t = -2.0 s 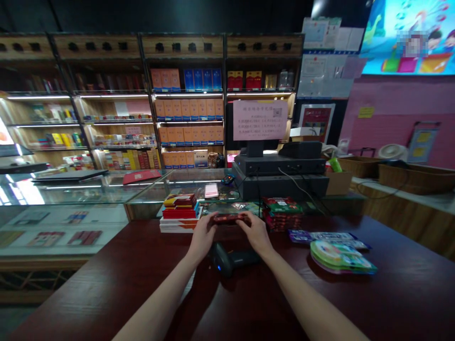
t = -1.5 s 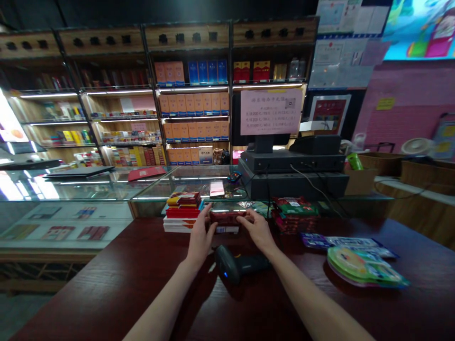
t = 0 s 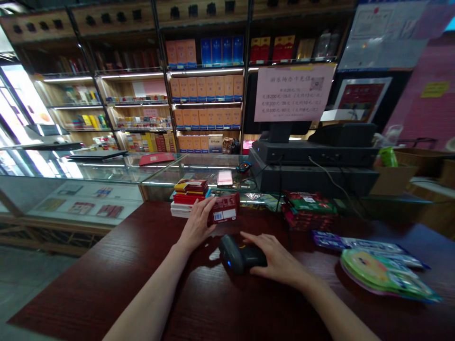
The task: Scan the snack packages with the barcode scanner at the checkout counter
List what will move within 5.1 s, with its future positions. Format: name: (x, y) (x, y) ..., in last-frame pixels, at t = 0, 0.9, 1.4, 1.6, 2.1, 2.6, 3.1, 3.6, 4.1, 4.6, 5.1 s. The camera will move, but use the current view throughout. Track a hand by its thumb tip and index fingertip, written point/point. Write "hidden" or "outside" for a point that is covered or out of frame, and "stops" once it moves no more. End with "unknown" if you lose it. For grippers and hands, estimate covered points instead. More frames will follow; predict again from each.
black barcode scanner: (243, 256) (251, 246) (253, 250) (251, 253) (250, 256) stops
red and teal snack pack: (223, 208) (223, 207) (221, 206) (221, 206) (222, 207) (234, 215) (236, 214) (236, 214) (234, 210) (229, 202) (192, 214)
left hand: (213, 221)/(215, 199) (211, 220)/(213, 199) (211, 219)/(212, 198) (211, 219)/(211, 198) (212, 220)/(211, 199) (220, 223)/(226, 208) (220, 223)/(231, 211) (218, 221)/(227, 208) (217, 218)/(218, 200) (217, 208)/(213, 198) (178, 214)/(175, 202)
right hand: (254, 272)/(241, 234) (257, 260)/(250, 220) (260, 264)/(251, 221) (262, 265)/(249, 226) (261, 270)/(247, 231) (259, 213)/(255, 209) (256, 205)/(248, 213) (255, 204)/(246, 212) (253, 202)/(248, 206) (243, 203)/(246, 204) (197, 221)/(205, 211)

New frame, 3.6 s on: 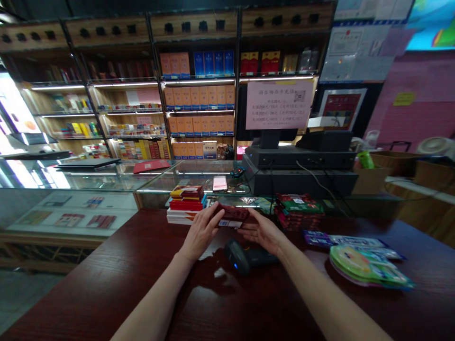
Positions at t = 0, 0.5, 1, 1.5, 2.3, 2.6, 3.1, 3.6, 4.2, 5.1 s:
red and teal snack pack: (232, 217) (230, 213) (224, 206) (189, 219) (227, 212) (229, 217) stops
left hand: (214, 225)/(223, 211) (214, 223)/(215, 204) (214, 212)/(210, 203) (175, 220)/(172, 209) (216, 217)/(210, 204) (218, 222)/(215, 205) (216, 227)/(219, 209) (216, 226)/(218, 209) (217, 227)/(220, 210) (231, 220)/(240, 209)
right hand: (249, 207)/(242, 215) (247, 205)/(243, 210) (238, 206)/(241, 207) (194, 225)/(202, 215) (232, 219)/(236, 205) (237, 228)/(236, 210) (237, 233)/(232, 212) (237, 232)/(232, 210) (239, 234)/(234, 208) (270, 227)/(260, 207)

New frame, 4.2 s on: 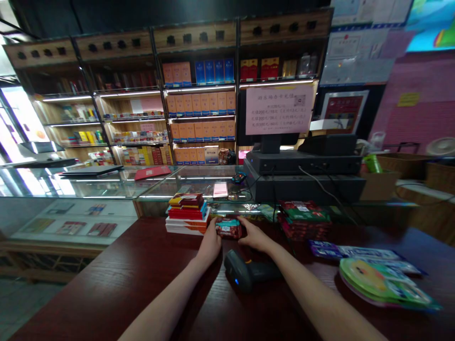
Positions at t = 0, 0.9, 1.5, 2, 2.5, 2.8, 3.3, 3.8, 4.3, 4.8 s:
green and red snack pack: (305, 212) (305, 212) (305, 212) (306, 211) (303, 211) (303, 212) (306, 214) (301, 216) (269, 216) (242, 224)
left hand: (217, 237)/(220, 218) (231, 230)/(240, 218) (268, 223)/(277, 211) (283, 221)/(286, 204) (291, 224)/(289, 203) (290, 223)/(288, 204) (295, 223)/(295, 207) (290, 227)/(292, 211) (253, 232)/(255, 211) (225, 234)/(226, 221)
right hand: (241, 244)/(235, 216) (273, 238)/(262, 216) (316, 222)/(305, 206) (328, 218)/(319, 205) (321, 213)/(314, 208) (321, 215)/(313, 207) (325, 223)/(316, 210) (321, 230)/(312, 214) (286, 229)/(281, 212) (260, 235)/(256, 220)

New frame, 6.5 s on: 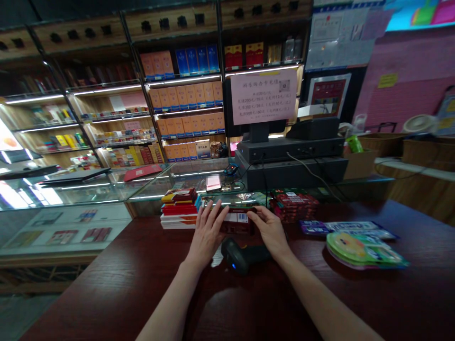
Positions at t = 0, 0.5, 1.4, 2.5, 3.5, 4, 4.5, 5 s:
black barcode scanner: (245, 257) (245, 257) (245, 257) (248, 240) (250, 245) (244, 261) stops
green and red snack pack: (235, 221) (232, 223) (219, 217) (211, 215) (212, 215) (213, 215) (222, 218) (232, 221)
left hand: (223, 229)/(228, 208) (223, 231)/(225, 210) (210, 226)/(208, 207) (204, 226)/(201, 206) (203, 226)/(201, 206) (206, 226)/(202, 206) (212, 227)/(211, 209) (219, 229)/(221, 212)
right hand: (248, 212)/(247, 213) (246, 214)/(244, 209) (253, 255)/(244, 225) (257, 256)/(244, 216) (261, 256)/(247, 218) (259, 274)/(236, 237) (255, 224)/(252, 210) (245, 226)/(246, 216)

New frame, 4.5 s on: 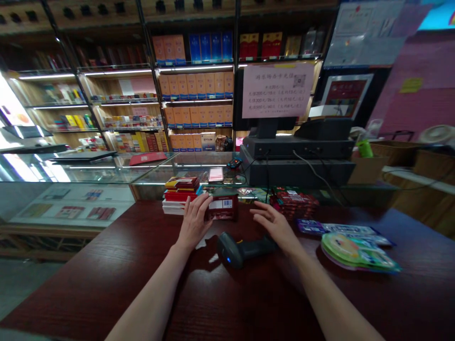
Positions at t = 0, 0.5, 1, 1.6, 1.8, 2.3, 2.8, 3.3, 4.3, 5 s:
green and red snack pack: (222, 207) (231, 211) (232, 208) (236, 208) (238, 207) (239, 209) (232, 210) (233, 205) (220, 205) (221, 208)
left hand: (211, 215)/(212, 198) (217, 218)/(221, 201) (219, 216)/(211, 194) (221, 217)/(218, 199) (219, 214)/(214, 199) (214, 213)/(217, 212) (210, 212)/(211, 204) (219, 222)/(218, 197) (205, 215)/(216, 197) (209, 215)/(218, 203)
right hand: (253, 216)/(252, 203) (243, 217)/(245, 208) (245, 215)/(248, 212) (248, 212)/(251, 210) (251, 211)/(254, 209) (254, 212)/(253, 206) (247, 224)/(245, 209) (248, 221)/(246, 205) (231, 215)/(229, 205) (229, 218)/(229, 209)

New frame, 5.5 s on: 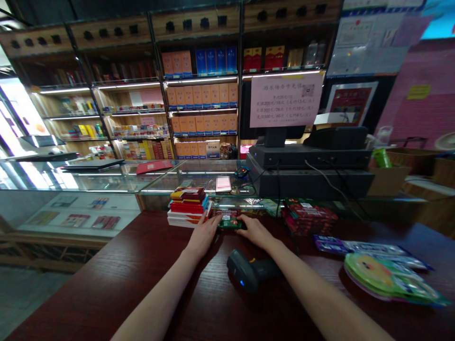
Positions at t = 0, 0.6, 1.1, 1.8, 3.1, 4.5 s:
left hand: (215, 229)/(223, 217) (208, 227)/(218, 217) (208, 227)/(217, 216) (207, 228)/(217, 217) (277, 216)/(284, 208) (304, 220)/(300, 203)
right hand: (237, 231)/(235, 221) (231, 231)/(228, 220) (230, 230)/(228, 220) (240, 230)/(235, 220) (321, 211)/(310, 203) (328, 219)/(320, 206)

